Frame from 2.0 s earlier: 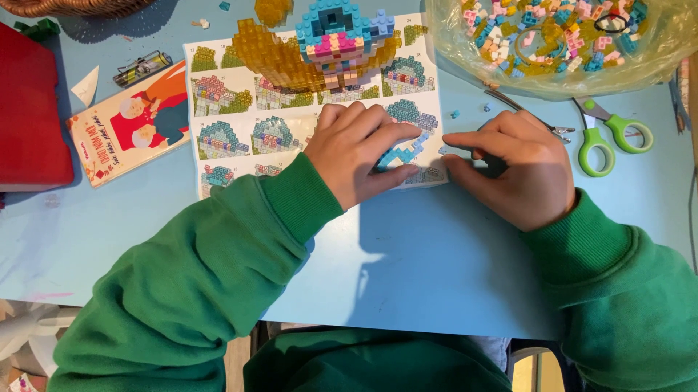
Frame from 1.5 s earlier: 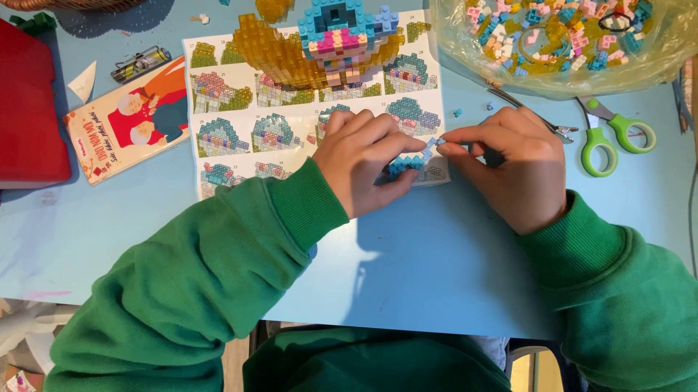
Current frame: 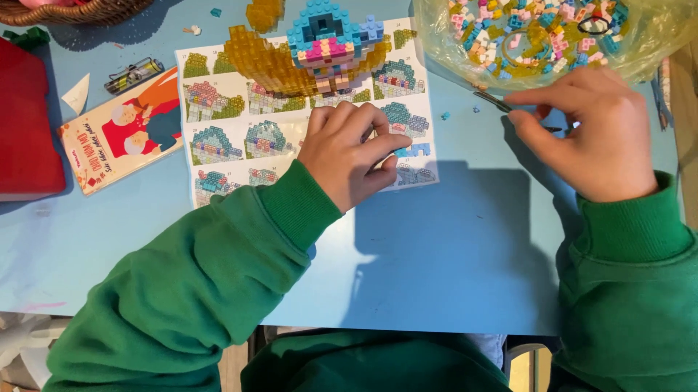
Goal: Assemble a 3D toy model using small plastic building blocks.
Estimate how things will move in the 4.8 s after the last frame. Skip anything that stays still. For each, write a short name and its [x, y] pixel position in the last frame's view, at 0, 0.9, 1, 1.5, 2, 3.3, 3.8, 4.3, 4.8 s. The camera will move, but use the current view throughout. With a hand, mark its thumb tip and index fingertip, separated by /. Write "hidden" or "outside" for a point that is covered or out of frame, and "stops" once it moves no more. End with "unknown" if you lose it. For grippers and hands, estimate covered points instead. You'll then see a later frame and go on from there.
tiny light blue brick: [477, 109] [450, 138] [450, 139] [434, 151] [433, 152] [430, 153] [431, 153] hidden hidden
right hand: [522, 111]/[511, 99] [461, 140]/[454, 122] [458, 148]/[458, 120] [439, 153]/[439, 144] [437, 157]/[436, 146] [436, 155]/[435, 147] [436, 158]/[438, 145] [434, 163]/[436, 157] [455, 147]/[449, 136]

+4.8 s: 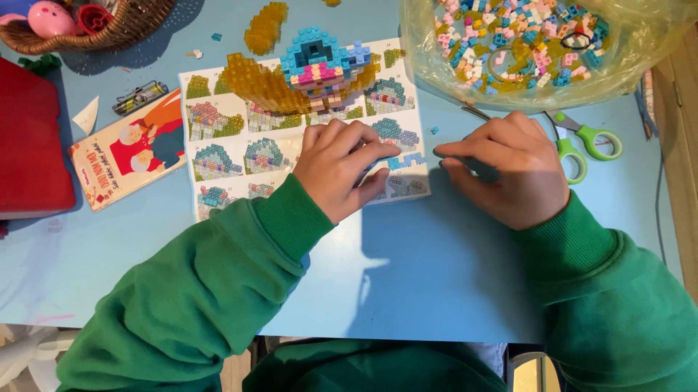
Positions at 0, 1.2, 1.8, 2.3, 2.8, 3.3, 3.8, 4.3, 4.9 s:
blue block sub-assembly: [401, 161] [388, 167] stops
tiny light blue brick: hidden hidden hidden [462, 107] [445, 144] [433, 173] stops
left hand: [386, 167]/[396, 153] [374, 173]/[385, 158] stops
right hand: [446, 158]/[439, 148] [490, 76]/[477, 71] [476, 73]/[482, 77] [465, 106]/[469, 101] [482, 86]/[487, 84] [485, 70]/[488, 51] [502, 54]/[493, 42] [508, 34]/[496, 29] [477, 40]/[486, 34]

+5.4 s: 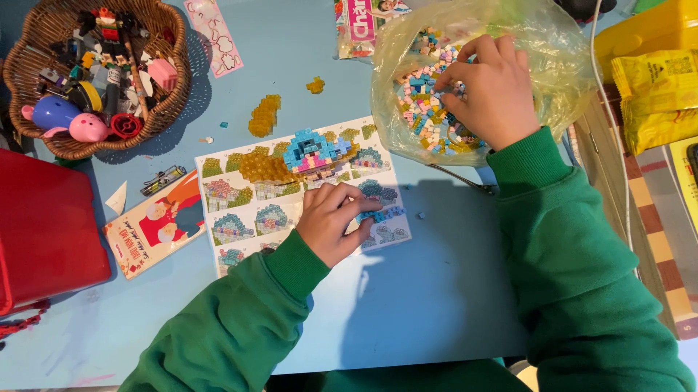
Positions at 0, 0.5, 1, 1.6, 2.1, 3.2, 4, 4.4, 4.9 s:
right hand: [444, 94]/[442, 86] [442, 95]/[443, 84] [442, 120]/[456, 112] [435, 170]/[454, 157] [452, 146]/[459, 136] [456, 101]/[451, 88] [441, 82]/[448, 74] [458, 99]/[451, 92] [437, 79]/[438, 68]

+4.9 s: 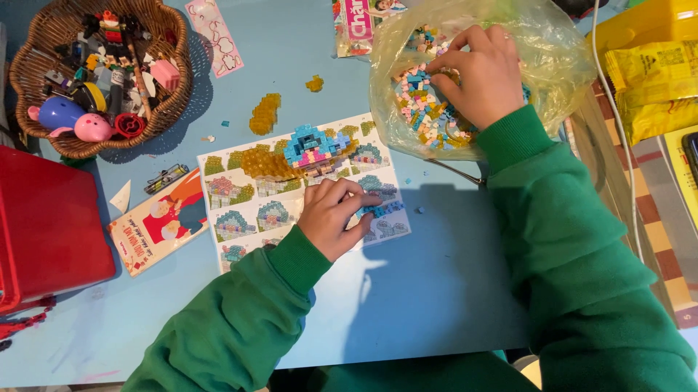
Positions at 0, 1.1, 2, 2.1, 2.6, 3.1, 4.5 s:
blue block sub-assembly: [381, 210] [376, 215] [380, 229] stops
tiny light blue brick: hidden [456, 153] [429, 169] stops
left hand: [369, 214]/[378, 200] [367, 218]/[378, 209] [377, 231]/[385, 218] [378, 232]/[386, 219] [374, 234]/[381, 221] stops
right hand: [433, 75]/[433, 65] [454, 157]/[452, 149] [473, 110]/[480, 71] [465, 87]/[472, 52] [446, 140]/[455, 96] [462, 121]/[471, 87] [505, 96]/[501, 83]

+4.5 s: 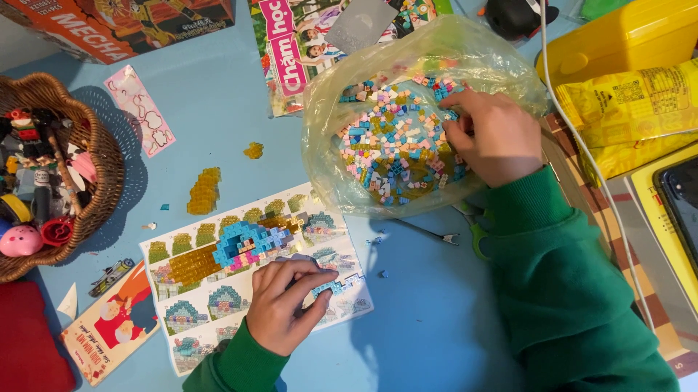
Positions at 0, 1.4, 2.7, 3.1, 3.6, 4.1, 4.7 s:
blue block sub-assembly: [336, 286] [315, 245] [320, 258] [324, 267] stops
tiny light blue brick: [383, 273] hidden [351, 252] [346, 249] stops
left hand: [327, 292]/[334, 274] [309, 249]/[315, 237] [311, 261]/[308, 257] [323, 272]/[311, 269] [330, 276]/[323, 258] [330, 272]/[327, 257] [332, 271]/[322, 262]
right hand: [449, 121]/[444, 106] [372, 182]/[364, 183] [359, 259]/[358, 251] [357, 258]/[358, 252] [359, 254]/[362, 250] stops

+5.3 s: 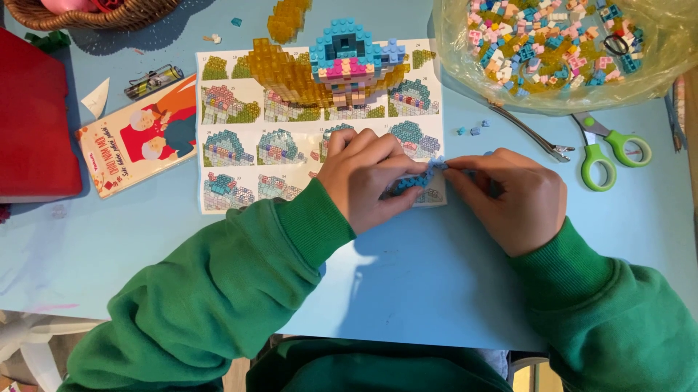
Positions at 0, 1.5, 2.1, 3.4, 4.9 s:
tiny light blue brick: [443, 166] [472, 175] stops
tiny light blue brick: [485, 123] [484, 127] [485, 138] stops
left hand: [419, 186]/[415, 175] [409, 179]/[420, 159] [414, 179]/[416, 164] [406, 179]/[412, 165] [401, 180]/[409, 167]
right hand: [455, 169]/[454, 166] [487, 133]/[487, 116] [491, 147]/[491, 126] [530, 80]/[524, 73] [528, 58]/[521, 53]

